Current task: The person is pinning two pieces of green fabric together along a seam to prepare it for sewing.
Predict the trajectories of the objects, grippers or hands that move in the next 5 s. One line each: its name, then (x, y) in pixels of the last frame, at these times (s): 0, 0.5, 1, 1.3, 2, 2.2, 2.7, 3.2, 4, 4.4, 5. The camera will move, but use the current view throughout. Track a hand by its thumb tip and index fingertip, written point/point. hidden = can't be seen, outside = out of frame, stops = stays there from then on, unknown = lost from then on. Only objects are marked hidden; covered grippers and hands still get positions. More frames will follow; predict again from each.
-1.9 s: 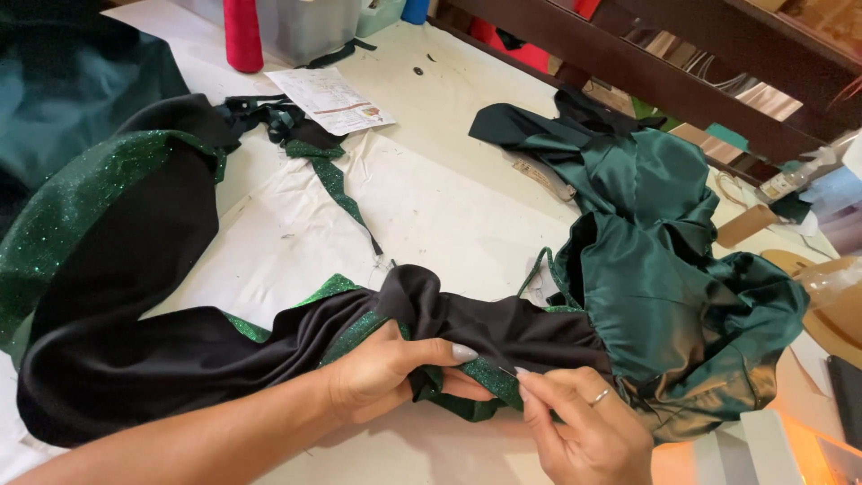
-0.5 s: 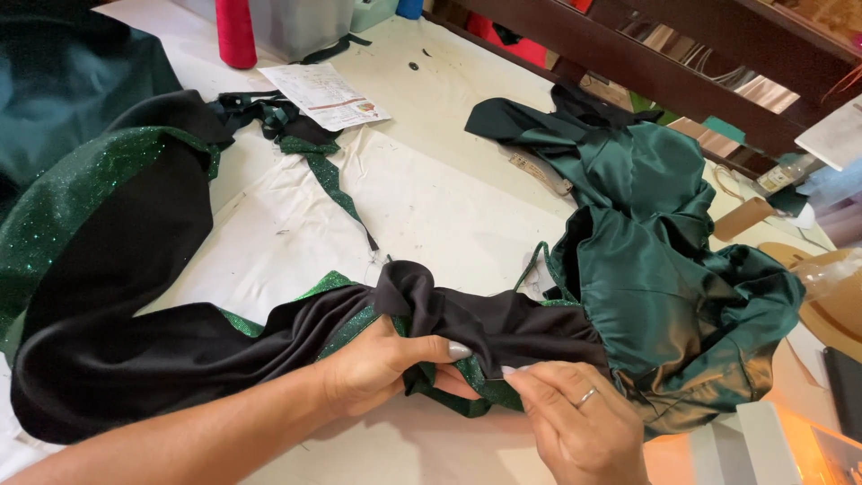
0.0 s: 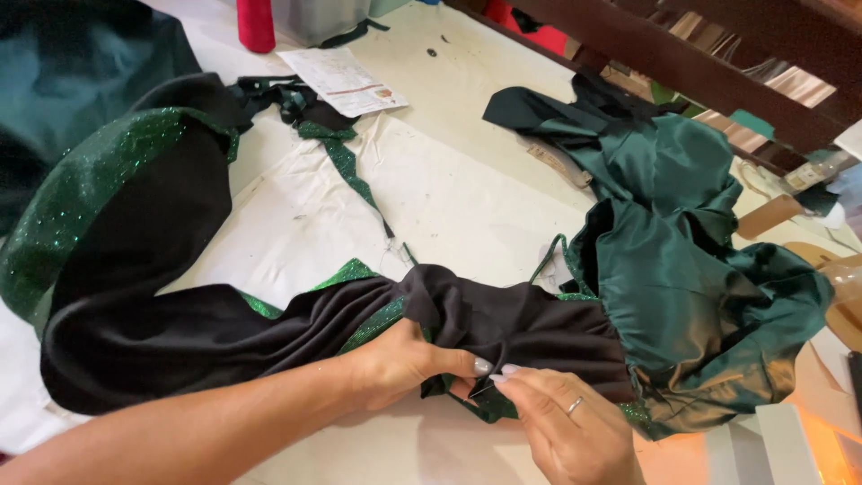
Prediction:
green glitter dress with black and satin lining: (471, 321) (470, 322) (471, 321) (482, 330) (497, 352) (497, 351) (492, 350) (492, 348) (492, 346) (502, 348) (500, 346)
thin silver pin: (482, 388) (474, 392) (484, 410) (490, 422) (523, 439) (527, 440) stops
left hand: (487, 367)/(462, 377) (484, 363)/(453, 384) (478, 367)/(464, 362) (499, 392)/(503, 384) (524, 431)/(521, 422) (526, 433)/(520, 424) (523, 433)/(516, 420) (522, 436)/(510, 425) (515, 439)/(514, 436) (521, 442)/(518, 427) (518, 443)/(514, 433)
right hand: (513, 395)/(500, 379) (483, 407)/(500, 383) (467, 406)/(472, 400) (496, 422)/(502, 414) (543, 480)/(565, 464) (531, 453)/(548, 449) outside (523, 463)/(498, 456) (522, 467)/(499, 457) outside outside

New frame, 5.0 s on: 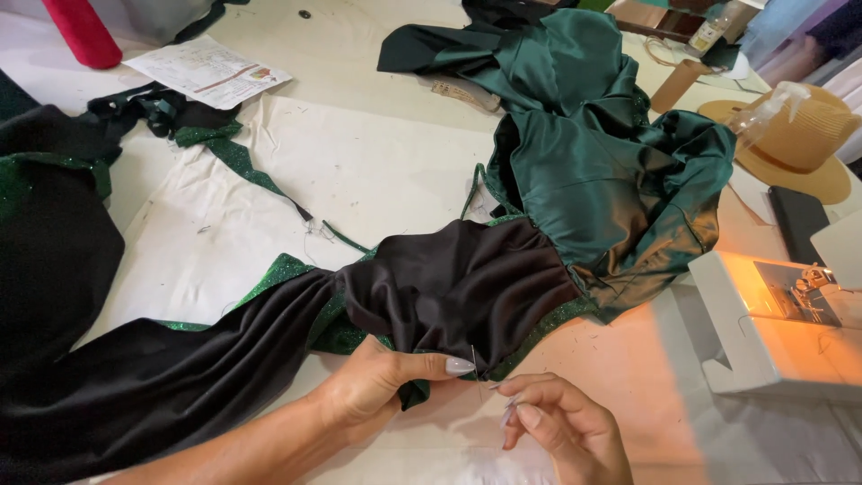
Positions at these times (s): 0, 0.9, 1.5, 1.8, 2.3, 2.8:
green glitter dress with black and satin lining: (426, 290) (415, 305) (423, 300) (427, 299) (425, 303) (419, 302)
thin silver pin: (475, 364) (482, 384) (474, 374) (483, 370) (477, 366) (478, 351)
left hand: (464, 371)/(461, 364) (465, 396)/(447, 380) (468, 377)/(466, 359) (469, 389)/(475, 349) (468, 382)/(467, 344) (460, 384)/(470, 355)
right hand: (529, 412)/(513, 410) (495, 434)/(489, 430) (560, 415)/(557, 413) (504, 389)/(508, 377) (499, 386)/(508, 394) (477, 374)/(483, 359)

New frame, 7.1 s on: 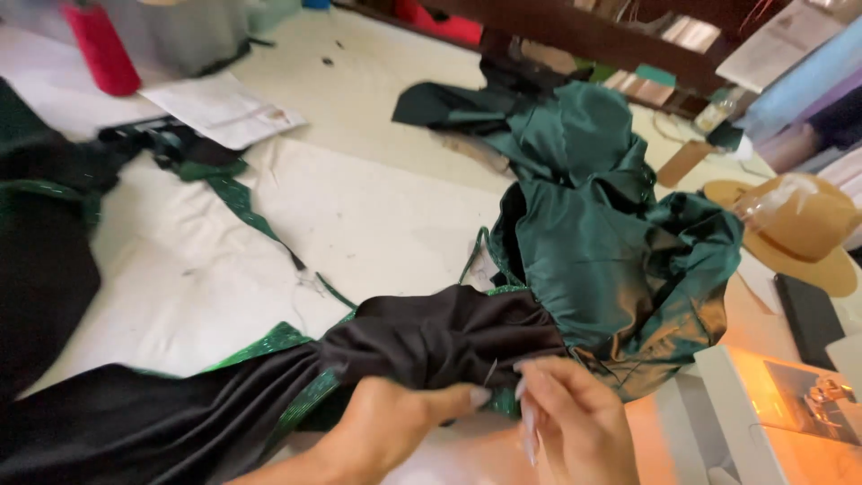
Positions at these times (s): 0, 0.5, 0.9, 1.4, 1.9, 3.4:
green glitter dress with black and satin lining: (424, 344) (415, 311) (422, 320) (398, 303) stops
thin silver pin: (490, 372) (478, 309) (491, 315) (476, 317) stops
left hand: (487, 395)/(477, 395) (477, 328)/(469, 334) (490, 342)/(484, 349) (471, 325)/(469, 324) (468, 326)/(463, 325) (470, 325)/(463, 327)
right hand: (537, 374)/(525, 373) (505, 305)/(496, 313) (515, 306)/(504, 307) (492, 310)/(482, 320) (488, 312)/(481, 325) (489, 311)/(474, 315)

